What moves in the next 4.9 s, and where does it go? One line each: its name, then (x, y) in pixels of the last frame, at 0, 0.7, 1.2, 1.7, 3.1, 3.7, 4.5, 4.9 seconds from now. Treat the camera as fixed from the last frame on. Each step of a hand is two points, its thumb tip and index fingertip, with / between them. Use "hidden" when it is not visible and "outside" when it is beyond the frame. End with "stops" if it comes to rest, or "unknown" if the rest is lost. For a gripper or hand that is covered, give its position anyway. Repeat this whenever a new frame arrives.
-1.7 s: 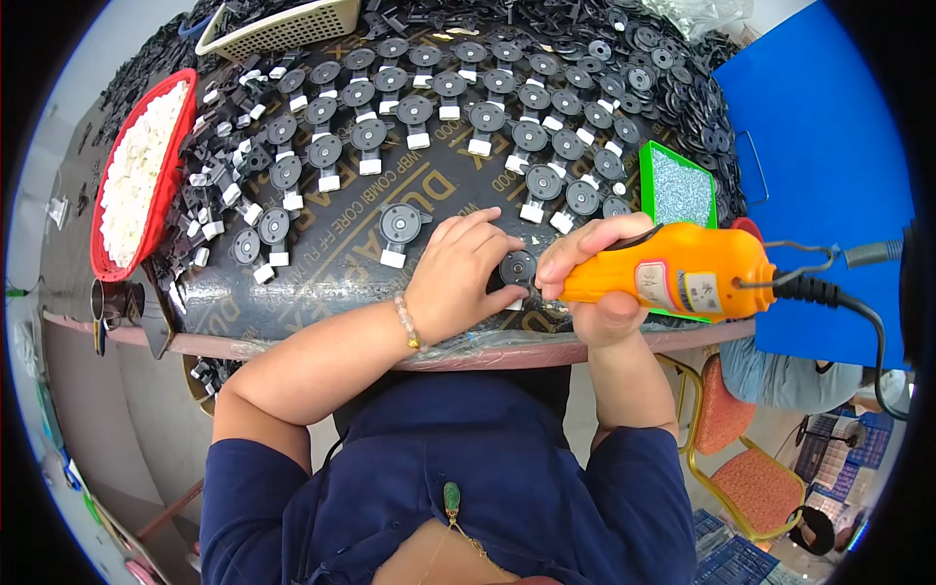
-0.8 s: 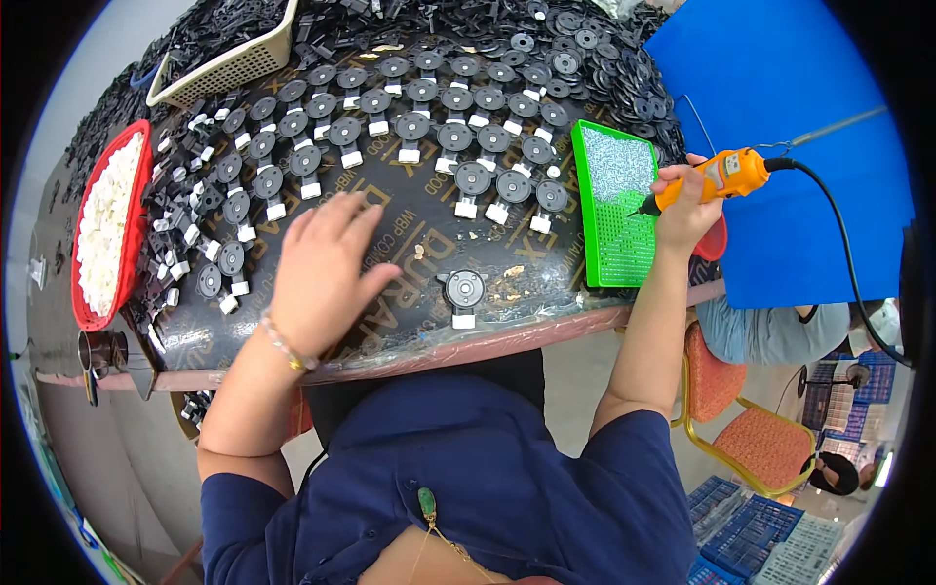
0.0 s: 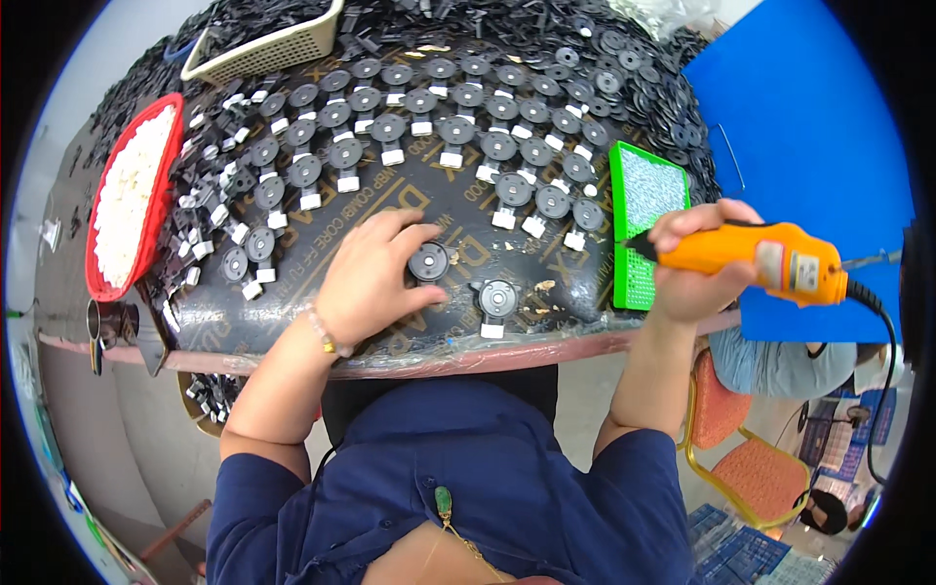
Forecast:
orange electric screwdriver: (746, 259) (574, 209) (560, 207) (537, 198) (760, 226) (559, 190) (539, 210) (706, 192)
black disc assembly with white tab: (427, 263) (409, 272) (410, 266) (417, 267) (440, 265) (435, 269) (430, 271) (439, 270)
left hand: (433, 283)/(434, 233) (438, 270)/(434, 256) (444, 286)/(437, 236) (450, 281)/(440, 243) (453, 290)/(442, 242) stops
right hand: (758, 282)/(724, 197) (606, 258)/(514, 161) (576, 251)/(513, 159) (504, 237)/(481, 174) (759, 209)/(748, 188) (559, 227)/(497, 160) (497, 254)/(475, 193) (703, 206)/(666, 152)

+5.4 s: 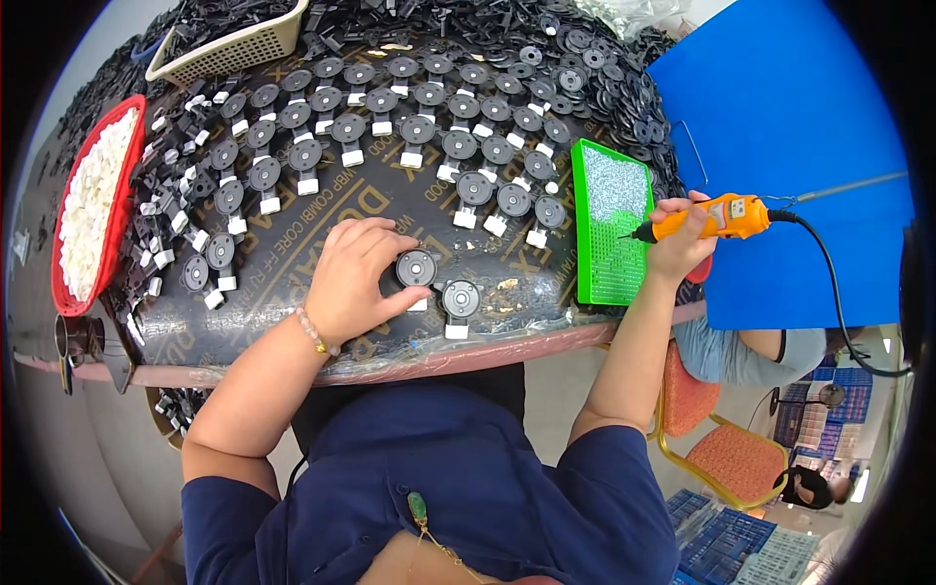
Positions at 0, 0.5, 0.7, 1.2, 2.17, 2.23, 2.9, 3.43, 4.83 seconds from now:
orange electric screwdriver: (709, 219) (734, 248) (674, 268) (550, 244) (547, 259) (547, 261) (684, 309) (688, 304) (712, 223)
black disc assembly with white tab: (461, 300) (461, 300) (461, 300) (461, 300) (461, 300) (461, 300) (461, 300) (281, 400) hidden
black disc assembly with white tab: (415, 269) (416, 271) (416, 271) (420, 270) (421, 270) (422, 271) (418, 279) (262, 403) hidden
black disc assembly with white tab: (219, 253) (219, 253) (219, 253) (219, 253) (219, 253) (219, 253) (219, 253) (219, 253) (403, 286)
black disc assembly with white tab: (196, 273) (196, 273) (196, 273) (196, 273) (196, 273) (196, 273) (196, 273) (196, 273) (350, 282)
left hand: (420, 292)/(411, 246) (421, 296)/(416, 245) (421, 294)/(417, 249) (424, 293)/(418, 249) (421, 290)/(420, 249) (422, 291)/(420, 249) (431, 309)/(433, 243) (292, 422)/(292, 363) (416, 362)/(415, 278)
right hand: (704, 205)/(695, 195) (734, 239)/(720, 205) (688, 320)/(643, 209) (535, 285)/(482, 209) (528, 306)/(481, 221) (521, 309)/(476, 224) (697, 360)/(643, 246) (705, 331)/(678, 248) (706, 211)/(701, 196)

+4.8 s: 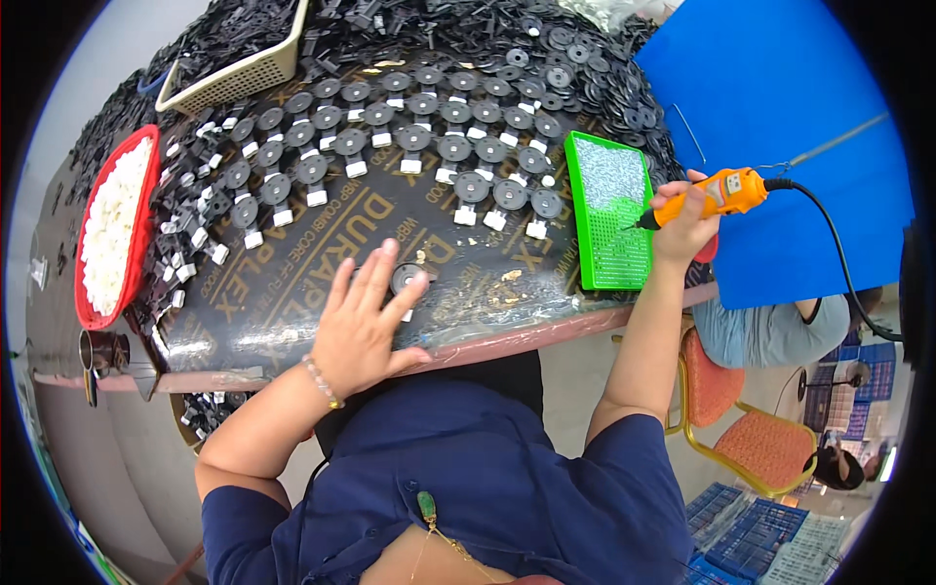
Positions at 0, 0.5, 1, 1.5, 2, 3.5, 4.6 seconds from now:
orange electric screwdriver: (708, 197) (705, 200) (705, 200) (610, 234) (560, 219) (700, 211) (562, 214)
black disc assembly with white tab: (409, 282) (408, 282) (434, 273) (441, 274) (442, 275) (447, 277) (451, 281)
black disc assembly with white tab: (360, 281) (323, 279) (288, 277) stops
left hand: (427, 355)/(421, 274) (379, 322)/(359, 238) (432, 295)/(435, 251) (442, 292)/(438, 255) (445, 294)/(440, 256) (454, 303)/(448, 254) (453, 303)/(444, 263)
right hand: (699, 185)/(694, 173) (696, 190)/(689, 175) (699, 190)/(692, 175) (607, 279)/(555, 190) (538, 256)/(499, 196) (693, 202)/(682, 186) (541, 261)/(496, 188)

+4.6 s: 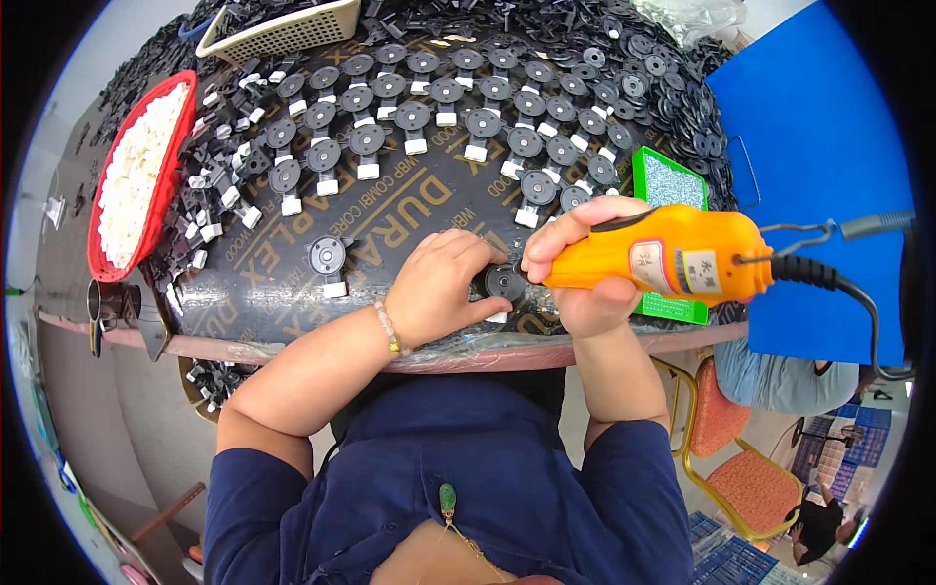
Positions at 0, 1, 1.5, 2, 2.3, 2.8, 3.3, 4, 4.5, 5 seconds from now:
orange electric screwdriver: (655, 253) (764, 239) (760, 255) (772, 311) (673, 301) (639, 300) (763, 293) (761, 252) (773, 264) (641, 206)
black disc assembly with white tab: (328, 256) (328, 256) (328, 256) (328, 256) (328, 256) (328, 256) (328, 256) (461, 247) (469, 248) (478, 257)
left hand: (501, 306)/(499, 264) (502, 303)/(500, 262) (502, 302)/(500, 261) (504, 303)/(506, 257) (502, 302)/(511, 257) (501, 304)/(508, 262) (424, 307)/(432, 240) (457, 271)/(468, 227) (468, 275)/(468, 227) (478, 277)/(477, 238)
right hand: (631, 303)/(584, 205) (755, 228)/(746, 211) (756, 243)/(745, 226) (778, 333)/(763, 251) (644, 350)/(603, 245) (589, 343)/(556, 258) (775, 329)/(744, 234) (756, 243)/(747, 224) (775, 259)/(762, 230) (638, 245)/(581, 162)

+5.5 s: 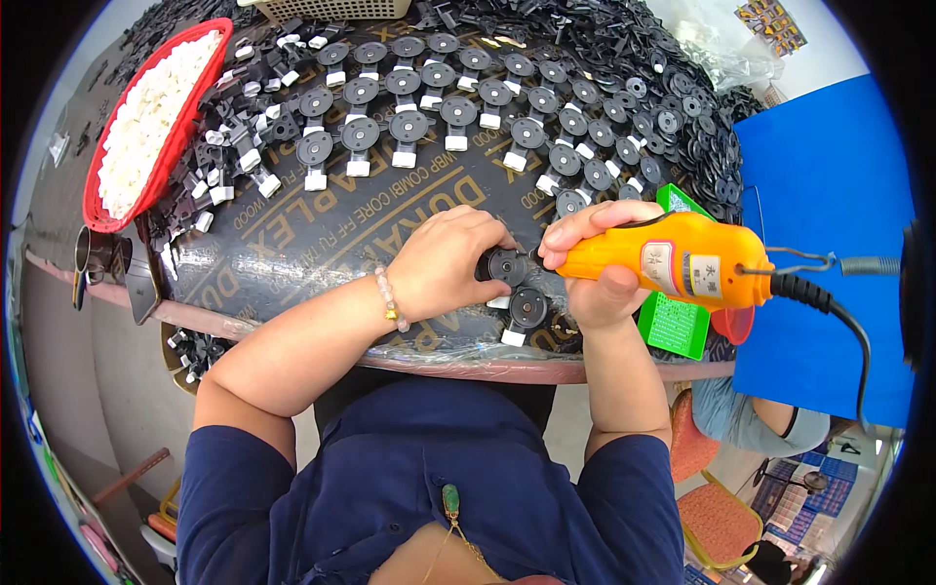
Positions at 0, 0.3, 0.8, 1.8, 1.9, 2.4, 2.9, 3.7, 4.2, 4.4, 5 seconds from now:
orange electric screwdriver: (661, 257) (693, 276) (700, 296) (676, 268) (673, 268) (712, 260) (766, 292) (776, 308) (681, 276) (659, 266) (723, 285)
left hand: (501, 290)/(506, 248) (511, 284)/(523, 238) (514, 269)/(518, 255) (505, 292)/(510, 245) (503, 294)/(509, 248) (501, 289)/(508, 250) (495, 303)/(501, 265) stops
right hand: (635, 279)/(602, 206) (699, 316)/(650, 215) (718, 354)/(676, 234) (678, 302)/(635, 214) (665, 295)/(623, 212) (702, 297)/(654, 203) (764, 278)/(758, 264) (778, 295)/(771, 273) (651, 322)/(609, 213) (630, 307)/(589, 213) (706, 310)/(668, 215)

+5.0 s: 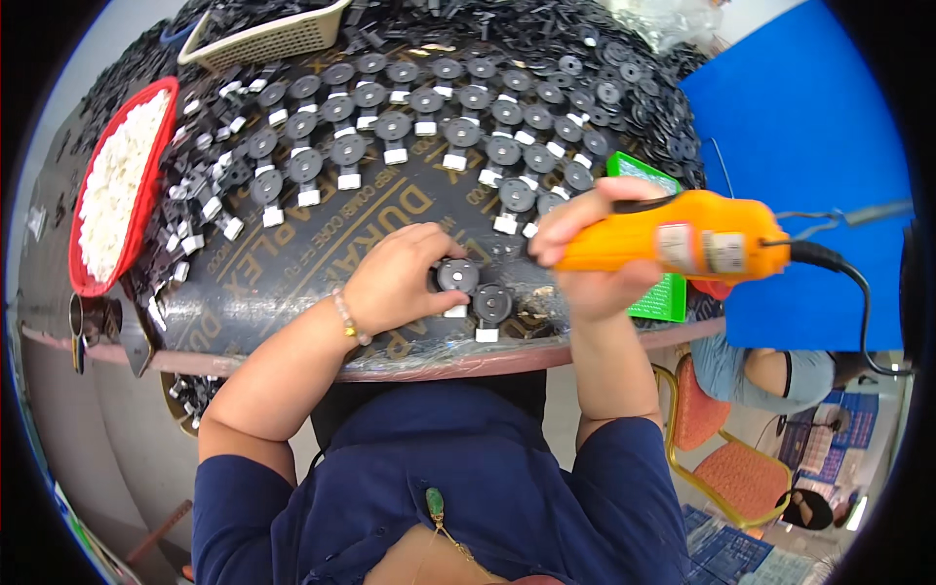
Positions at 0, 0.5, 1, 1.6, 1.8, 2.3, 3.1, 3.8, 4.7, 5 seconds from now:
orange electric screwdriver: (670, 238) (734, 233) (737, 236) (667, 270) (617, 254) (591, 261) (719, 309) (714, 290) (762, 290) (748, 231)
black disc assembly with white tab: (491, 304) (491, 304) (491, 304) (491, 304) (491, 304) (491, 304) (403, 302) hidden hidden hidden
black disc assembly with white tab: (458, 276) (462, 263) (463, 265) (463, 267) (467, 270) (463, 271) (383, 316) hidden hidden hidden
black disc assembly with white tab: (304, 165) (304, 165) (304, 165) (304, 165) (304, 165) (304, 165) (304, 165) (304, 165) (346, 225) (433, 247)
black disc assembly with white tab: (266, 186) (266, 186) (266, 186) (266, 186) (266, 186) (266, 186) (266, 186) (266, 186) (344, 229) (375, 246)
left hand: (460, 298)/(459, 261) (461, 285)/(467, 239) unknown
right hand: (652, 267)/(602, 181) (727, 219)/(724, 209) (732, 223)/(727, 213) (665, 319)/(609, 216) (596, 304)/(544, 210) (535, 305)/(506, 232) (735, 340)/(707, 253) (730, 305)/(705, 239) (763, 291)/(752, 251) (741, 222)/(733, 207)

